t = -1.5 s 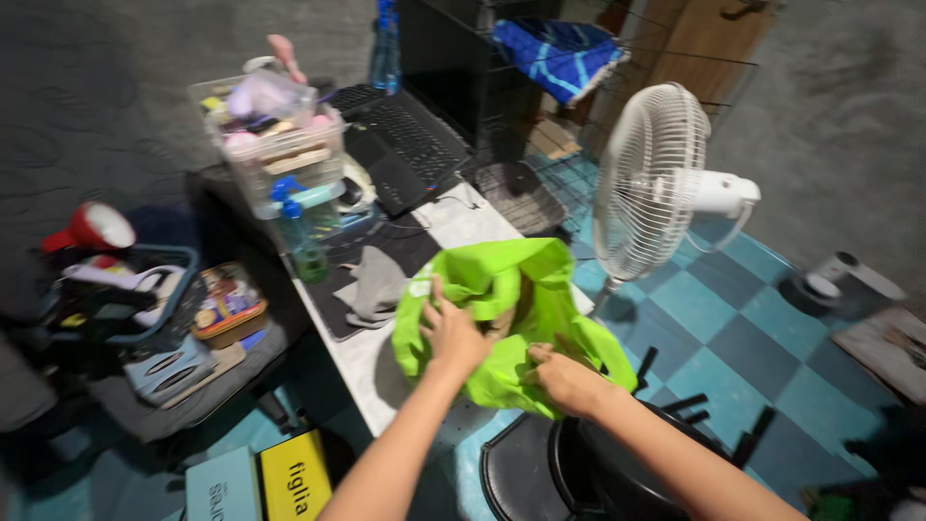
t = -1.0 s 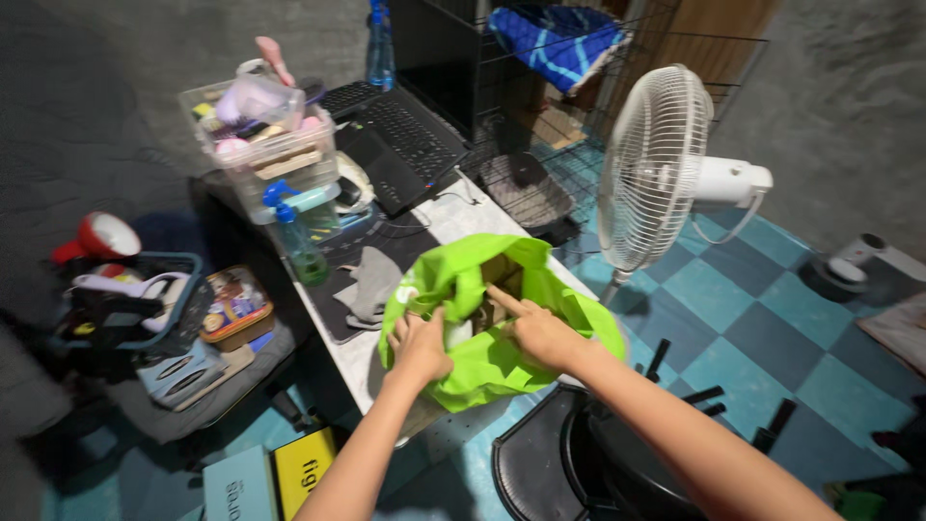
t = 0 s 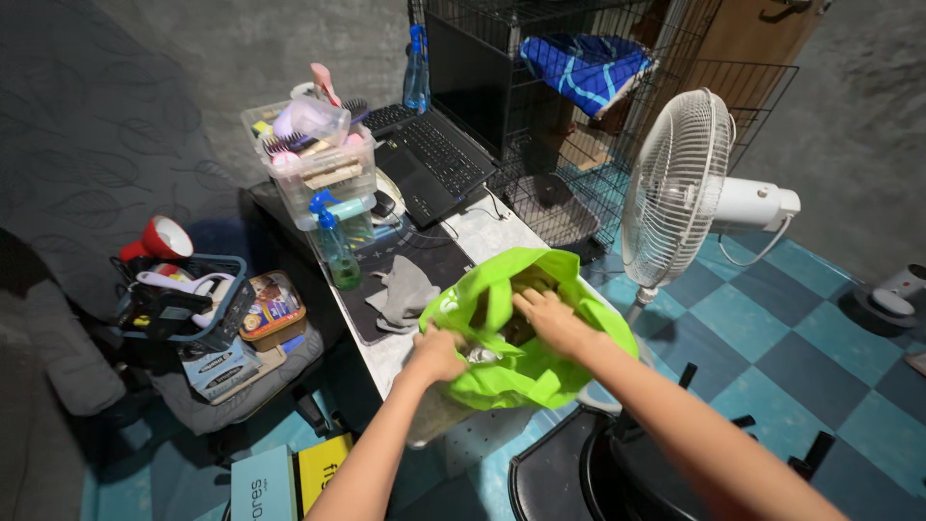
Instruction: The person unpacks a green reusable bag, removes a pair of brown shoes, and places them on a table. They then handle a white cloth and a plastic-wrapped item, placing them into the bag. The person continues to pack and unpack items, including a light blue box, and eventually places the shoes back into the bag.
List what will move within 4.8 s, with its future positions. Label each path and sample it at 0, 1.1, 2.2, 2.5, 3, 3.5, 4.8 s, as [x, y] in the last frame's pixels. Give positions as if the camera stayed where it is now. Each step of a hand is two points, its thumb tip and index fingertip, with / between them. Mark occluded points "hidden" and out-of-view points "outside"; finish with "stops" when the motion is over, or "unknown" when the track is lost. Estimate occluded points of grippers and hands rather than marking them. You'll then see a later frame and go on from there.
green reusable Crocs bag: [521, 330] [505, 302] [478, 322] [480, 322] [419, 324] [438, 313] [417, 339]
brown suede heeled boot: hidden hidden hidden hidden [551, 312] [553, 302] [499, 293]
brown suede heeled boot: hidden hidden hidden hidden [551, 270] [560, 261] [545, 302]
white cloth: hidden hidden hidden hidden [588, 206] [625, 210] [625, 210]
left hand: [467, 366]/[467, 345] [409, 254]/[382, 247] [363, 310]/[378, 337] [390, 361]/[386, 363] [300, 375]/[299, 376] [488, 302]/[430, 290] [398, 282]/[404, 287]
right hand: [546, 328]/[519, 299] [536, 260]/[532, 250] [545, 277]/[530, 278] [522, 286]/[514, 287] [558, 278]/[560, 278] [575, 273]/[576, 270] [544, 298]/[533, 293]

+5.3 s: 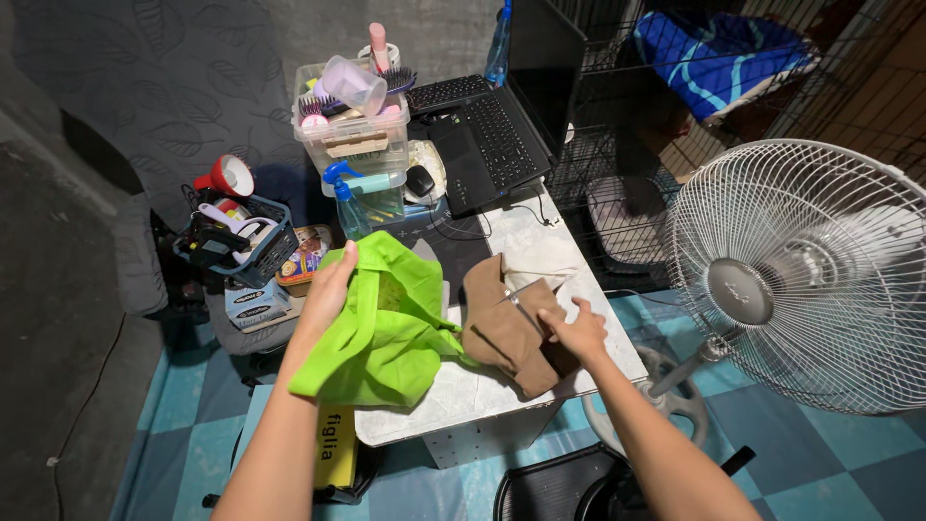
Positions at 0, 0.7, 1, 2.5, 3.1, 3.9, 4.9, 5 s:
green reusable Crocs bag: [379, 324] [384, 330] [364, 329] [360, 347] [426, 279] [474, 300] [412, 292] [410, 293]
left hand: [350, 245]/[378, 256] [367, 305]/[373, 289] [316, 278]/[326, 279] [304, 276]/[326, 271] [379, 296]/[400, 300] [419, 280]/[437, 273] [305, 256]/[324, 241] [293, 246]/[317, 240]
right hand: [541, 317]/[579, 299] [408, 362]/[398, 338] [442, 373]/[439, 332] [315, 405]/[334, 332] [477, 243]/[459, 227] [479, 290]/[467, 278] [439, 273]/[428, 279] [438, 267]/[425, 271]

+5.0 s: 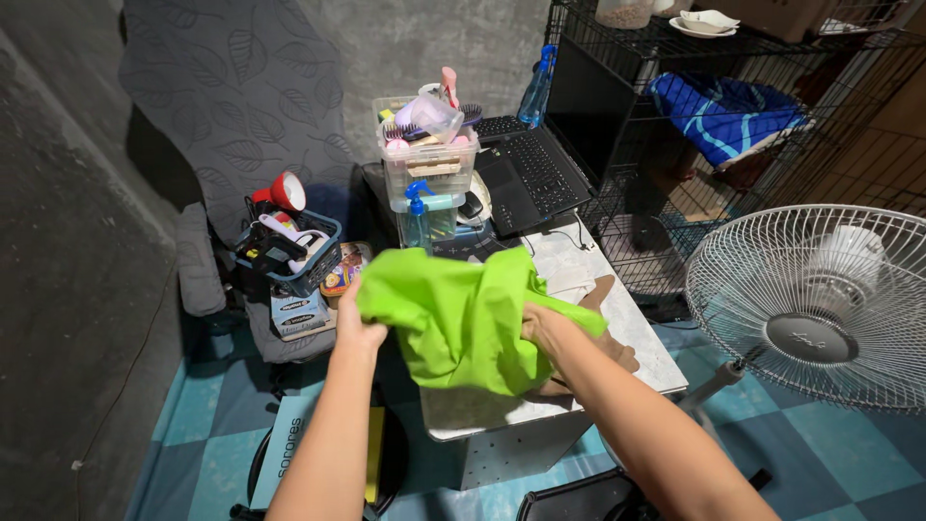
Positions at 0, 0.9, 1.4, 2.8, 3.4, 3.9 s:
green reusable Crocs bag: [460, 318] [450, 332] [423, 314] [383, 344] [367, 383] [361, 420]
white shoes wrapped in clear plastic: hidden [518, 322] [573, 273] [508, 272] [492, 288] [492, 288]
left hand: [358, 269]/[376, 264] [449, 344]/[446, 312] [393, 341]/[403, 298] [382, 362]/[353, 364] [364, 407]/[363, 408] [356, 444]/[341, 442]
right hand: [485, 295]/[471, 298] [525, 292]/[530, 283] [618, 216]/[627, 208] [490, 293]/[486, 284] [406, 390]/[397, 366] [382, 454]/[388, 427]

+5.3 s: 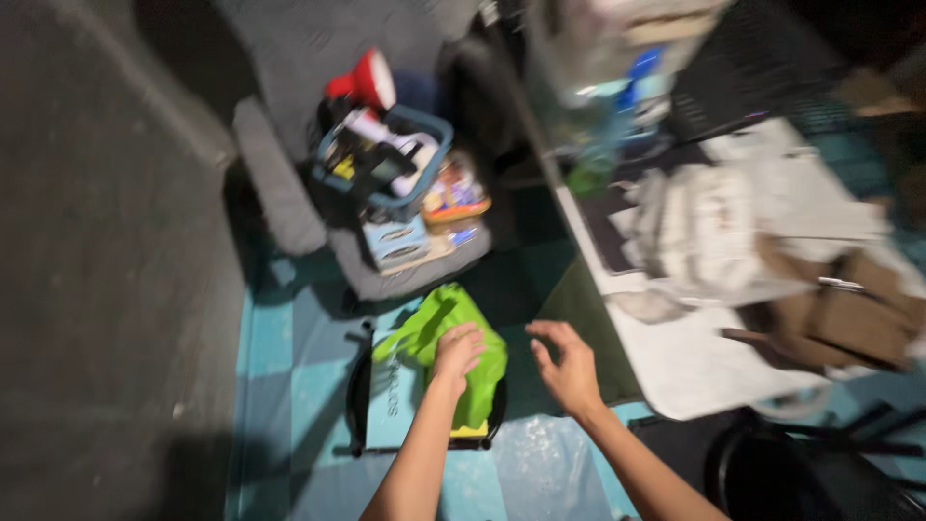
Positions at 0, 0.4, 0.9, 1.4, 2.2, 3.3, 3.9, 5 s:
white shoes wrapped in clear plastic: [706, 234] [706, 234] [702, 254] [725, 255] [737, 258] [685, 289] [696, 261] [746, 220]
left hand: [478, 335]/[474, 326] [618, 282]/[615, 275] [650, 289]/[636, 297] [675, 260]/[685, 256] [691, 267]/[680, 242] [664, 287]/[624, 267] [702, 290]/[677, 281] [653, 259]/[663, 254]
right hand: [535, 344]/[532, 328] [748, 295]/[765, 279] [733, 308]/[716, 293] [731, 261]/[698, 257] [753, 273]/[743, 265] [704, 300]/[704, 303] [717, 259]/[713, 256] [755, 228]/[719, 237]

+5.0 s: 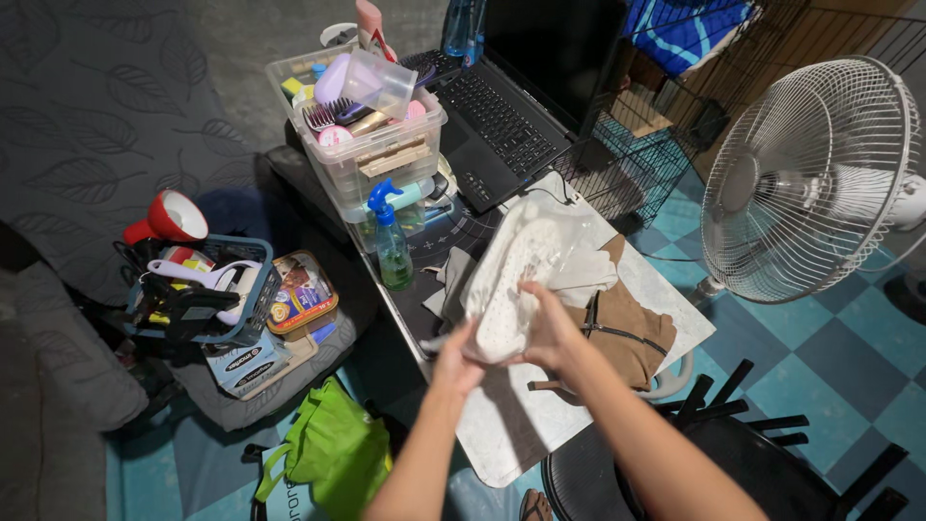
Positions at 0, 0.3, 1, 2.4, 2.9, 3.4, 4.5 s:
white shoes wrapped in clear plastic: [518, 282] [507, 308] [514, 325] [524, 342] stops
white cloth: [586, 272] [586, 272] [586, 272] [630, 282] [690, 269] [649, 233] [585, 254]
gray rag: [451, 285] [451, 285] [459, 260] [493, 234] stops
left hand: [473, 324]/[485, 313] [475, 356]/[466, 337] [459, 277]/[450, 274] [588, 306]/[587, 297] [596, 246]/[609, 237] [549, 266]/[531, 259] [477, 275]/[456, 259]
right hand: [520, 292]/[508, 298] [511, 324]/[513, 314] [514, 338]/[518, 324] [627, 309]/[646, 286] [644, 259]/[636, 234] [671, 228]/[657, 217] [667, 236]/[659, 239]

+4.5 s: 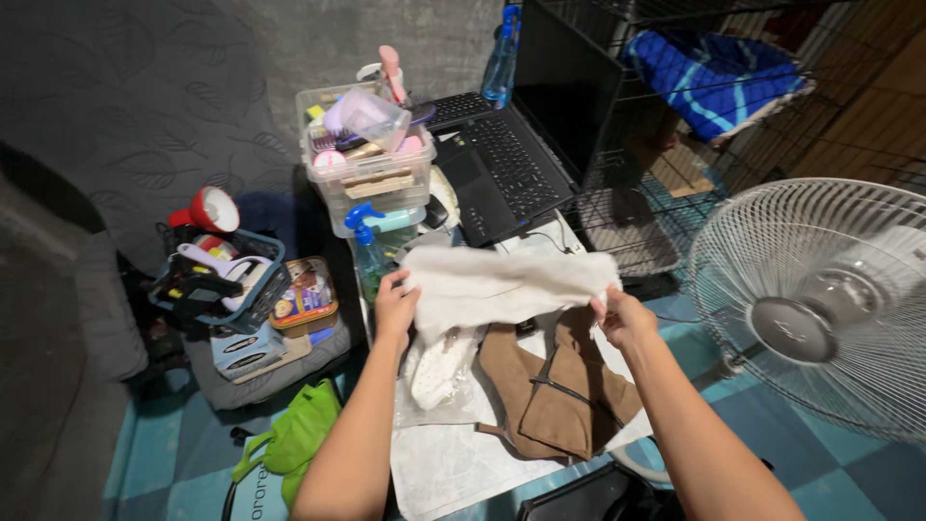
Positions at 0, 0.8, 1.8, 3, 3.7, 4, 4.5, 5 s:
brown suede heeled boot: [538, 405] [538, 405] [538, 405] [519, 365] [508, 369] [515, 364] [530, 371] [546, 397]
brown suede heeled boot: [593, 381] [593, 381] [593, 381] [571, 367] [553, 389] [572, 375] [579, 371] [602, 384]
white shoes wrapped in clear plastic: [441, 369] [465, 362] [444, 318] [418, 331] stops
white cloth: [503, 285] [524, 243] [521, 251] [503, 264] stops
left hand: [421, 293]/[408, 276] [460, 376]/[420, 361] [440, 323]/[422, 295] [535, 325]/[532, 309] [530, 331]/[521, 316] [530, 323]/[539, 319] [542, 316]/[563, 317] [544, 385]/[564, 354]
right hand: [612, 286]/[606, 288] [574, 280]/[562, 283] [544, 264]/[533, 248] [593, 387]/[617, 384] [546, 355]/[573, 358] [573, 332]/[589, 349] [570, 322]/[587, 310] [587, 352]/[573, 323]

